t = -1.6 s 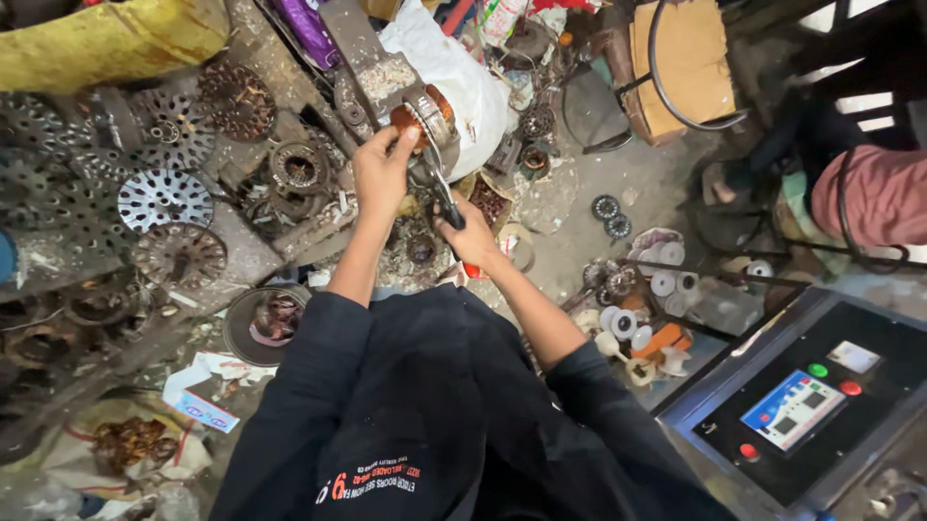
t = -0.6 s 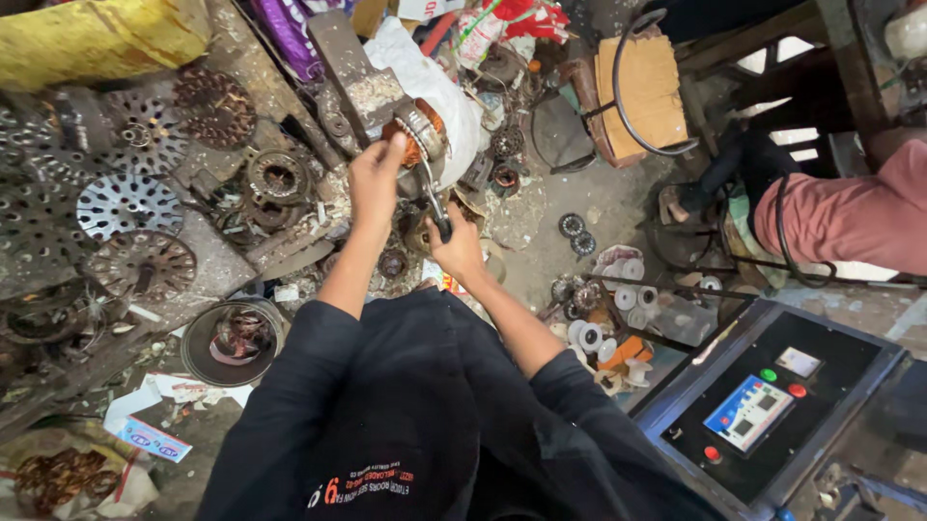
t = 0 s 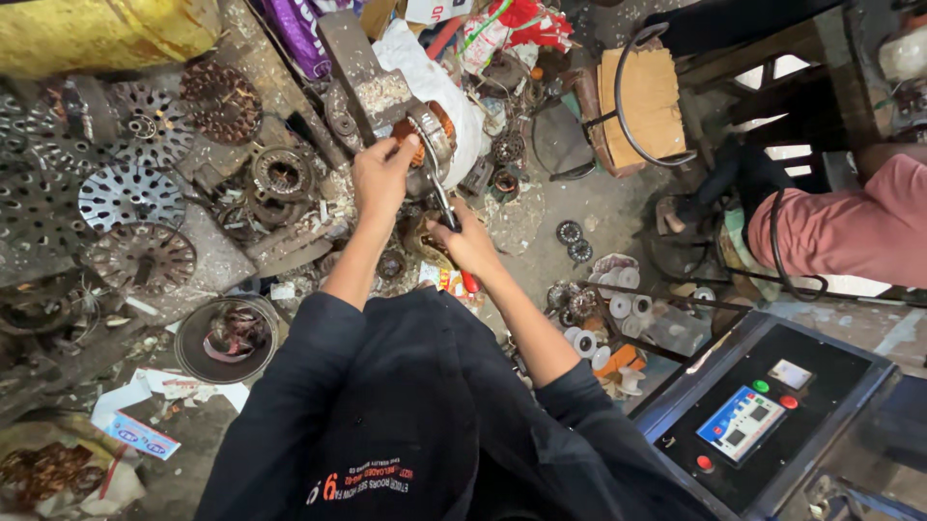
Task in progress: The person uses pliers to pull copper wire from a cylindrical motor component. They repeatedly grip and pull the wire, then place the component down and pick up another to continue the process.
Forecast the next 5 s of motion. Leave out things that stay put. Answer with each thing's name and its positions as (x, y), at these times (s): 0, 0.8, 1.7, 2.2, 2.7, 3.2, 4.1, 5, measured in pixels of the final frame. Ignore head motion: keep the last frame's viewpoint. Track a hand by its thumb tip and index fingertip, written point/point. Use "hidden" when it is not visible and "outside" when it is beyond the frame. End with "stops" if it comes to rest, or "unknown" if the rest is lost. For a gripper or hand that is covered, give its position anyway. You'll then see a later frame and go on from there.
cutting pliers with red and black handles: (446, 211) (451, 204) (451, 196) (459, 194) (460, 191) (468, 191) (467, 194) (453, 199)
left hand: (415, 139)/(408, 149) (417, 142)/(413, 141) (421, 146)/(414, 146) stops
right hand: (430, 225)/(441, 207) (441, 217)/(455, 193) (447, 210)/(458, 192) (446, 218)/(454, 191) (457, 208)/(466, 189) (455, 211)/(461, 186) (464, 215)/(462, 194) (444, 213)/(455, 197)

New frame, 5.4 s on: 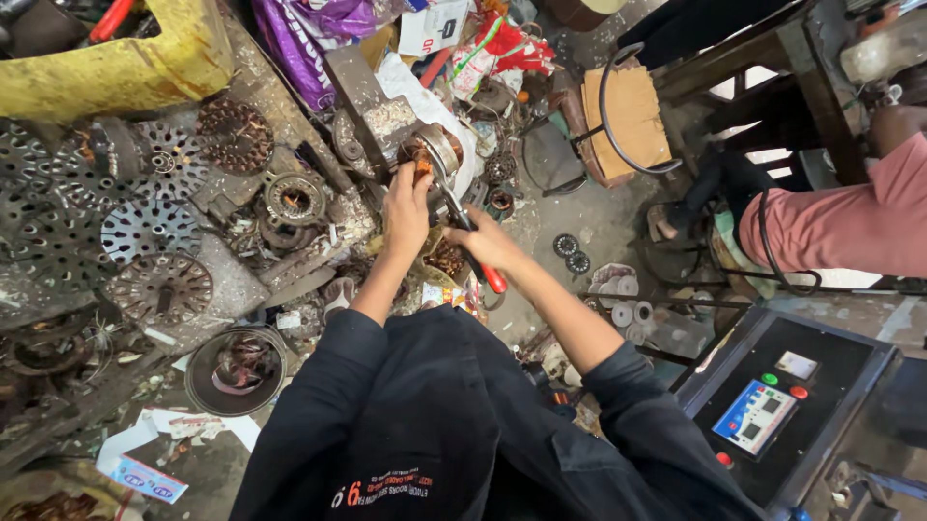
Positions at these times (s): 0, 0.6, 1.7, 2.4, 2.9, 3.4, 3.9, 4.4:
cutting pliers with red and black handles: (461, 217) (464, 222) (488, 167) (473, 126) (470, 126) (468, 126) (464, 147) (453, 134)
left hand: (426, 175)/(415, 166) (425, 177)/(419, 167) (421, 172)/(396, 153) (423, 173)/(403, 143) (405, 166)/(414, 149) (425, 164)/(396, 121) (416, 126)/(408, 135) (405, 138)/(406, 128)
right hand: (446, 233)/(453, 223) (449, 234)/(450, 230) (459, 188)/(493, 170) (441, 145)/(459, 130) (443, 148)/(456, 132) (441, 148)/(455, 135) (434, 168)/(456, 148) (430, 163)/(458, 118)

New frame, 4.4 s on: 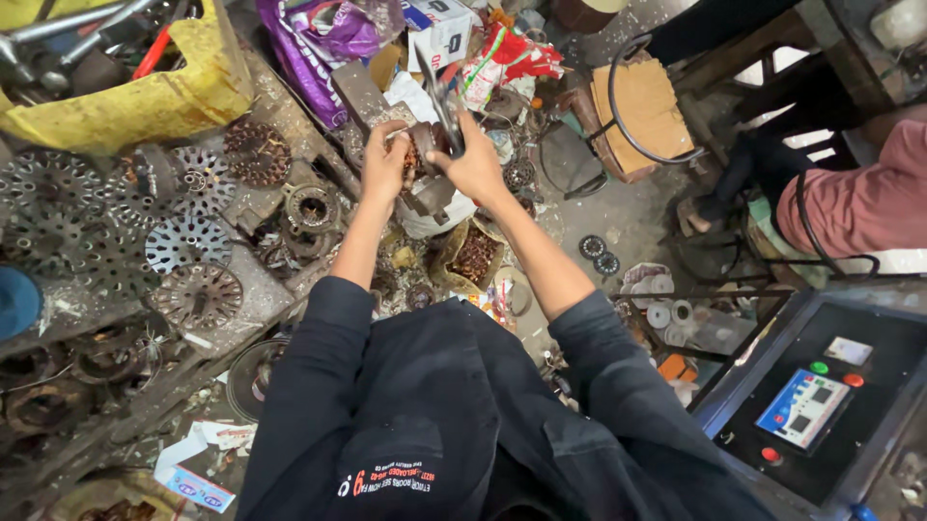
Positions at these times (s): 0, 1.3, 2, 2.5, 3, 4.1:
cutting pliers with red and black handles: (450, 127) (453, 244) (457, 226) (454, 231) (457, 224) (465, 227)
motor stator with copper windings: (422, 151) (439, 161) (456, 157) stops
left hand: (406, 136)/(407, 128) (428, 145)/(427, 135) (435, 146)/(434, 139) (438, 149)/(436, 147) (440, 147)/(439, 141) (436, 161)/(436, 154)
right hand: (431, 157)/(454, 111) (437, 264)/(448, 235) (435, 244)/(444, 230) (441, 239)/(440, 236) (442, 244)/(457, 223) (451, 236)/(459, 225)

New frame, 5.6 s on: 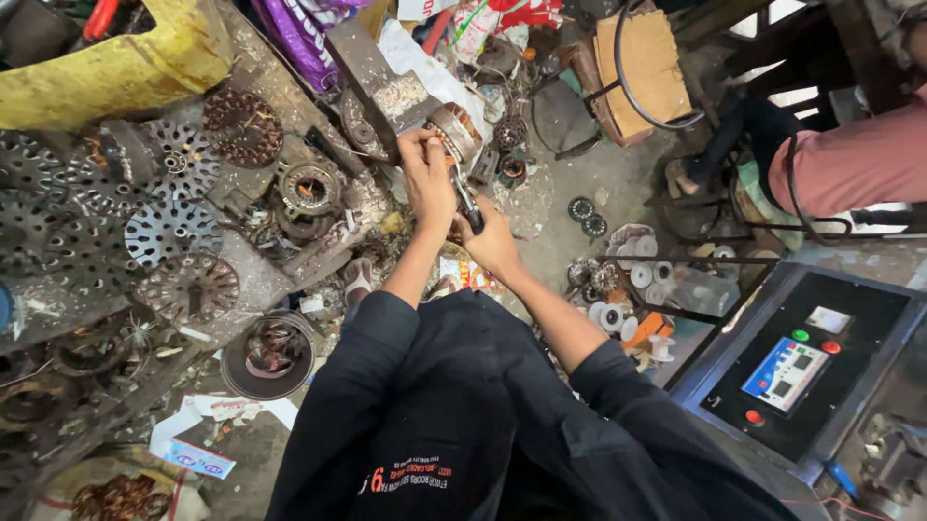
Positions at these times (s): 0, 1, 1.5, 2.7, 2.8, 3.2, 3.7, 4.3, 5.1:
cutting pliers with red and black handles: (468, 205) (470, 202) (518, 157) (468, 112) (467, 110) (465, 109) (488, 128) (453, 229) (463, 222)
motor stator with copper windings: (453, 136) (445, 135) (450, 143) (435, 143) (435, 143) (436, 137) (446, 129) (452, 136) (456, 131)
left hand: (431, 140)/(429, 135) (426, 144)/(420, 133) (418, 144)/(417, 138) (418, 134)/(407, 141) (426, 133)/(423, 154) (425, 125)/(421, 151) (431, 129)/(425, 141) (441, 140)/(410, 127) (448, 135)/(437, 149)
right hand: (454, 219)/(467, 209) (458, 219)/(476, 208) (488, 178)/(514, 170) (444, 141)/(465, 114) (444, 140)/(466, 113) (445, 137)/(466, 114) (468, 155)/(496, 120) (440, 253)/(449, 220) (444, 247)/(446, 214)

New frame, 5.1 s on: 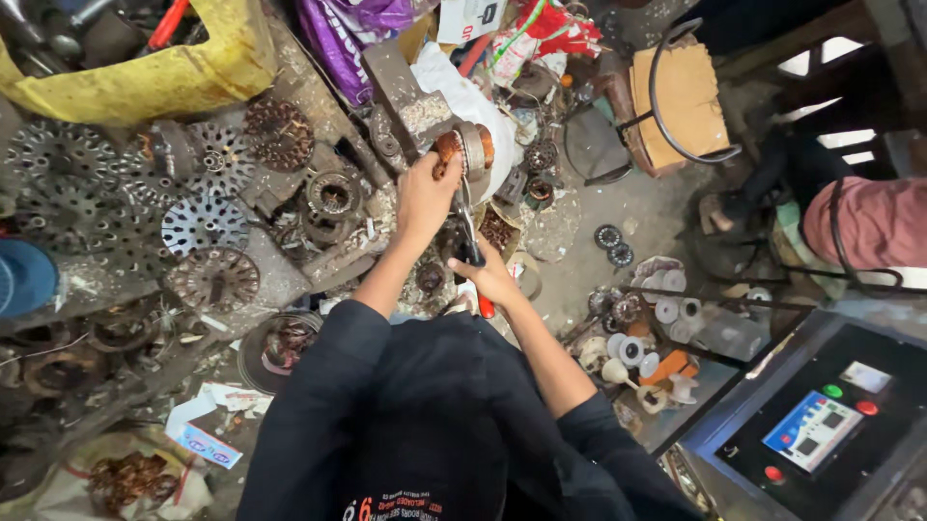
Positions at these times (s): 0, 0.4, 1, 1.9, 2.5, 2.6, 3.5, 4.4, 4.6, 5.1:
left hand: (458, 155)/(447, 167) (458, 154)/(446, 165) (460, 161)/(447, 172) (462, 162)/(455, 164) (453, 162)/(459, 164) (450, 163)/(456, 171) (447, 167)/(455, 172) (451, 172)/(457, 173) (450, 169)/(456, 170) (459, 174)/(463, 174)
right hand: (448, 264)/(454, 231) (447, 255)/(454, 223) (455, 237)/(470, 224) (468, 251)/(464, 236) (460, 257)/(456, 244) (464, 258)/(455, 241) (450, 249)/(448, 238) (458, 241)/(463, 239) (461, 248)/(463, 246) (470, 242)/(480, 240)

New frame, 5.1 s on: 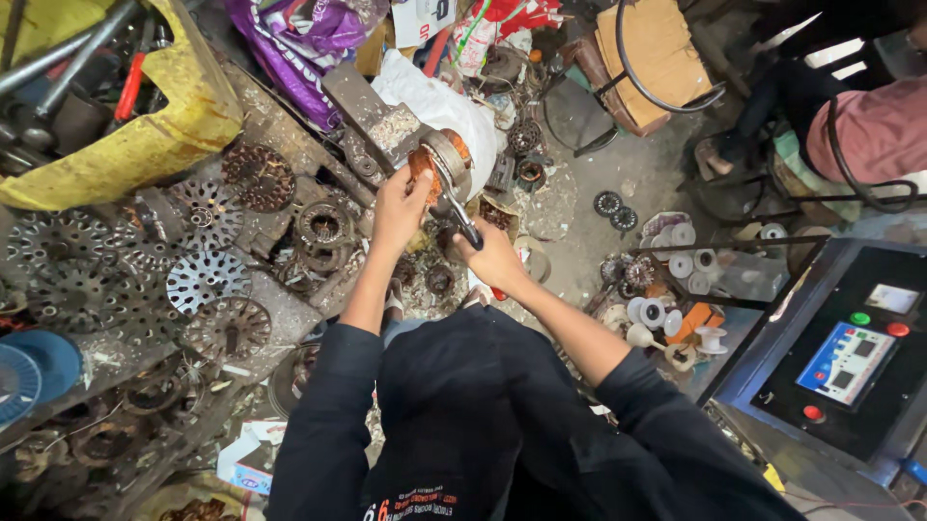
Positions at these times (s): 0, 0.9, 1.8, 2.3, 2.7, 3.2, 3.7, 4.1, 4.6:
cutting pliers with red and black handles: (465, 224) (468, 118) (463, 144) (452, 147) (493, 177) (433, 250) (427, 241) (433, 231) (443, 227)
motor stator with copper windings: (440, 161) (424, 151) (427, 155) (421, 163) (427, 159) (430, 162) (436, 161) stops
left hand: (430, 175)/(435, 174) (415, 175)/(420, 171) (427, 163)/(417, 170) (411, 161)/(418, 167) (418, 159)/(418, 169) (423, 161)/(423, 164) (431, 158)/(419, 166) (422, 154)/(422, 159) (427, 153)/(428, 158)
right hand: (456, 239)/(466, 236) (441, 158)/(451, 126) (444, 176)/(460, 148) (439, 180)/(453, 145) (474, 210)/(484, 178) (421, 275)/(425, 253) (408, 257)/(427, 220) (416, 247)/(427, 231) (427, 248)/(439, 219)

